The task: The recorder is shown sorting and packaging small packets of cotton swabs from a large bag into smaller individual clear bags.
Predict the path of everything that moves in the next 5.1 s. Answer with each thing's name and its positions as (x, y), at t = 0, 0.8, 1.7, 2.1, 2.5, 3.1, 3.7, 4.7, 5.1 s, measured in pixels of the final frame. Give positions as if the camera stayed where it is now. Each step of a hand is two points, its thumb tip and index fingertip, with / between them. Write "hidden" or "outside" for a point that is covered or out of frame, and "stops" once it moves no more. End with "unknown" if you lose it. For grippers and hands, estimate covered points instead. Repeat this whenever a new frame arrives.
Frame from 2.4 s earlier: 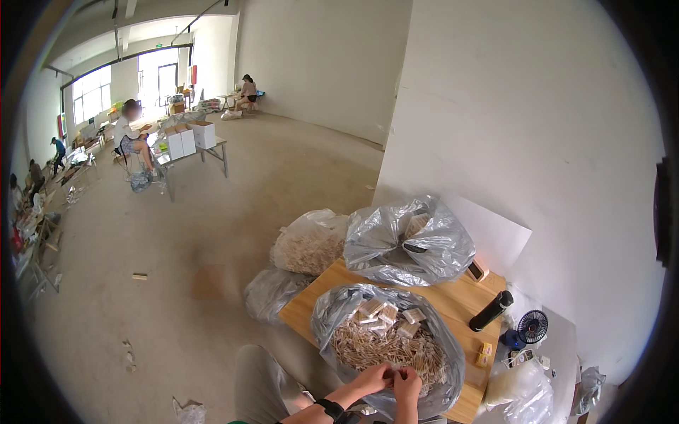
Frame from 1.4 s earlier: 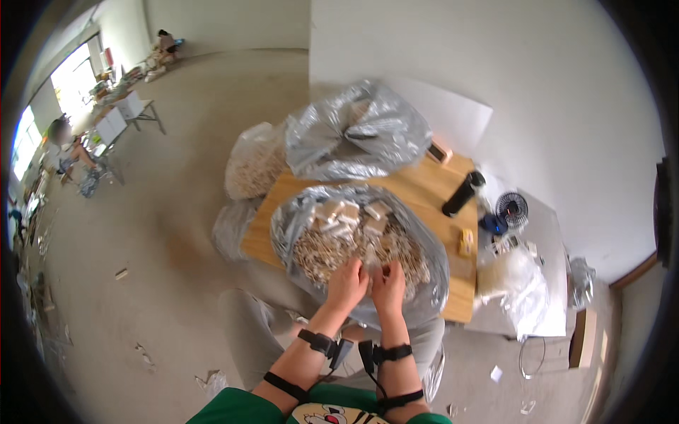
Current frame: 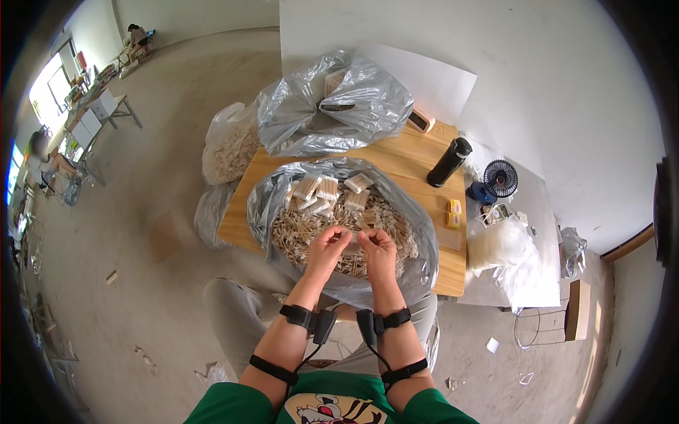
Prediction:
small clear swab packet bag: (353, 242) (338, 237) (344, 251) (348, 252) (332, 239) (331, 230) (319, 233) (419, 261) (445, 241)
yellow paper label: hidden hidden hidden hidden hidden hidden (425, 244) (433, 250) (455, 269)
bunch of cotton swabs: hidden (338, 237) (346, 252) (351, 252) (364, 243) (366, 235) stops
left hand: (349, 235)/(349, 232) (324, 217)/(326, 224) (334, 233)/(325, 242) (340, 234)/(333, 244) (313, 223)/(307, 233) (323, 209)/(316, 215) (309, 211)/(306, 223) (413, 234)/(412, 244) (357, 228)/(357, 230)
right hand: (360, 233)/(360, 233) (356, 240)/(349, 241) (350, 240)/(351, 243) (367, 235)/(359, 241) (381, 229)/(377, 238) (354, 231)/(340, 233) (437, 250)/(437, 243) (442, 258)/(451, 247) (455, 244)/(465, 240)

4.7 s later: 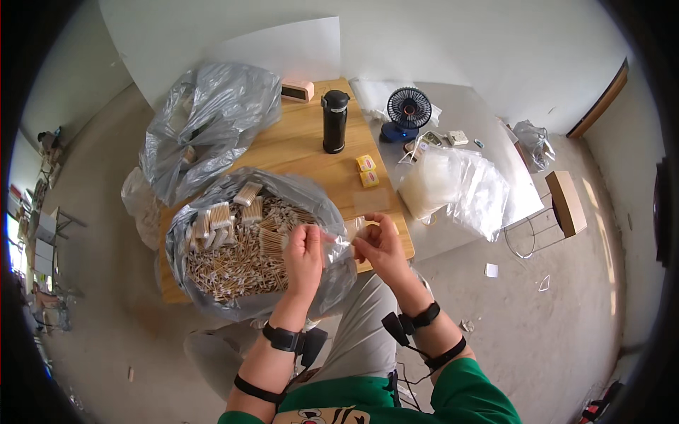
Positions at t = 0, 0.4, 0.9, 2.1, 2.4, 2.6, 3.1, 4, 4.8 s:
small clear swab packet bag: (336, 250) (380, 202) (370, 197) (375, 203) stops
small clear swab packet bag: hidden hidden (221, 214) (256, 256) (256, 259) (253, 258) (269, 267) (271, 259) (258, 263)
yellow paper label: (355, 226) (397, 229) stops
left hand: (312, 226)/(319, 235) (264, 241)/(268, 241) (231, 230)/(230, 217) (247, 259)/(251, 259) (255, 262)/(251, 262) (258, 259)/(264, 265) (273, 265)/(277, 270) (279, 270)/(276, 271) (259, 276)/(256, 276)
right hand: (365, 234)/(373, 216) (393, 199)/(404, 190) (373, 207)/(379, 192) (270, 247)/(272, 252) (268, 257)/(268, 258) (263, 270)/(260, 269) (275, 274)/(272, 271) (285, 270)/(285, 262) (263, 264)/(262, 259)

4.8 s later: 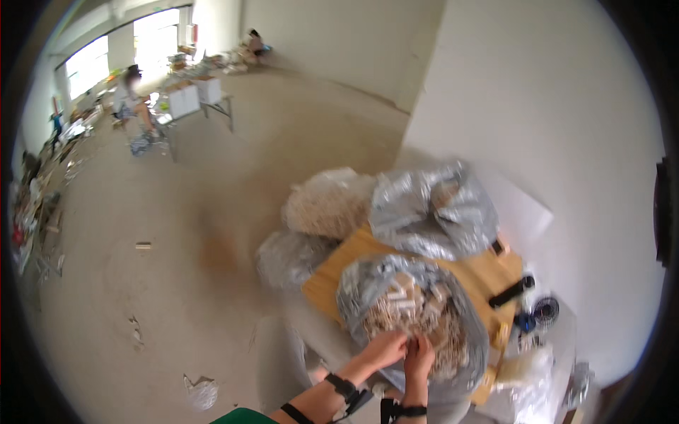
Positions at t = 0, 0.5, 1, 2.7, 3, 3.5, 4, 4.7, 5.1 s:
small clear swab packet bag: (411, 335) (426, 329) (433, 342) (410, 327) (395, 316) (393, 321) (403, 319) (479, 361) (496, 352)
yellow paper label: hidden (422, 328) hidden (424, 335) (423, 332) (415, 336) (480, 353) (486, 370) (484, 376)
bunch of cotton swabs: hidden (422, 328) (426, 343) (423, 334) (427, 325) stops
left hand: (405, 344)/(401, 341) (412, 323)/(410, 320) (424, 335)/(422, 333) (392, 310)/(385, 316) (376, 300)/(371, 307) (373, 306)/(371, 313) (380, 306)/(378, 309) (458, 343)/(457, 348) (452, 339)/(451, 343)
right hand: (414, 339)/(413, 334) (424, 338)/(429, 331) (434, 335)/(432, 334) (437, 327)/(433, 334) (440, 324)/(446, 323) (412, 340)/(420, 336) (481, 355)/(484, 349) (485, 368)/(491, 366) (492, 359)/(501, 355)

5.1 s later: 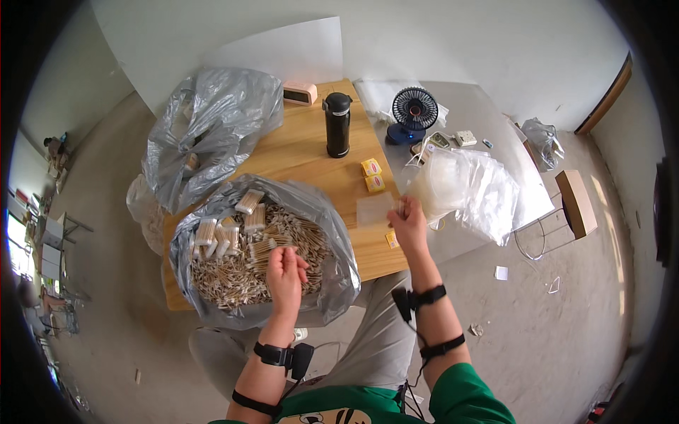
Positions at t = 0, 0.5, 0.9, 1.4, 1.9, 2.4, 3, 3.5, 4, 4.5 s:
small packet of cotton swabs: hidden hidden hidden (207, 231) (262, 268) (265, 268) (257, 278) (260, 276) (269, 271) (273, 278)
left hand: (289, 249)/(298, 251) (238, 246)/(231, 238) (239, 251)/(220, 236) (218, 242)/(214, 240) (247, 273)/(251, 272) (265, 272)/(273, 278) (262, 283)/(263, 290) (269, 289)/(266, 292) (277, 288)/(274, 285) (277, 289)/(271, 291)
right hand: (389, 214)/(399, 200) (370, 218)/(376, 198) (372, 213)/(379, 194) (328, 237)/(325, 229) (274, 261)/(274, 263) (277, 283)/(268, 279) (269, 296)/(261, 281) (276, 293)/(268, 276) (279, 291)/(276, 277) (284, 282)/(281, 271)

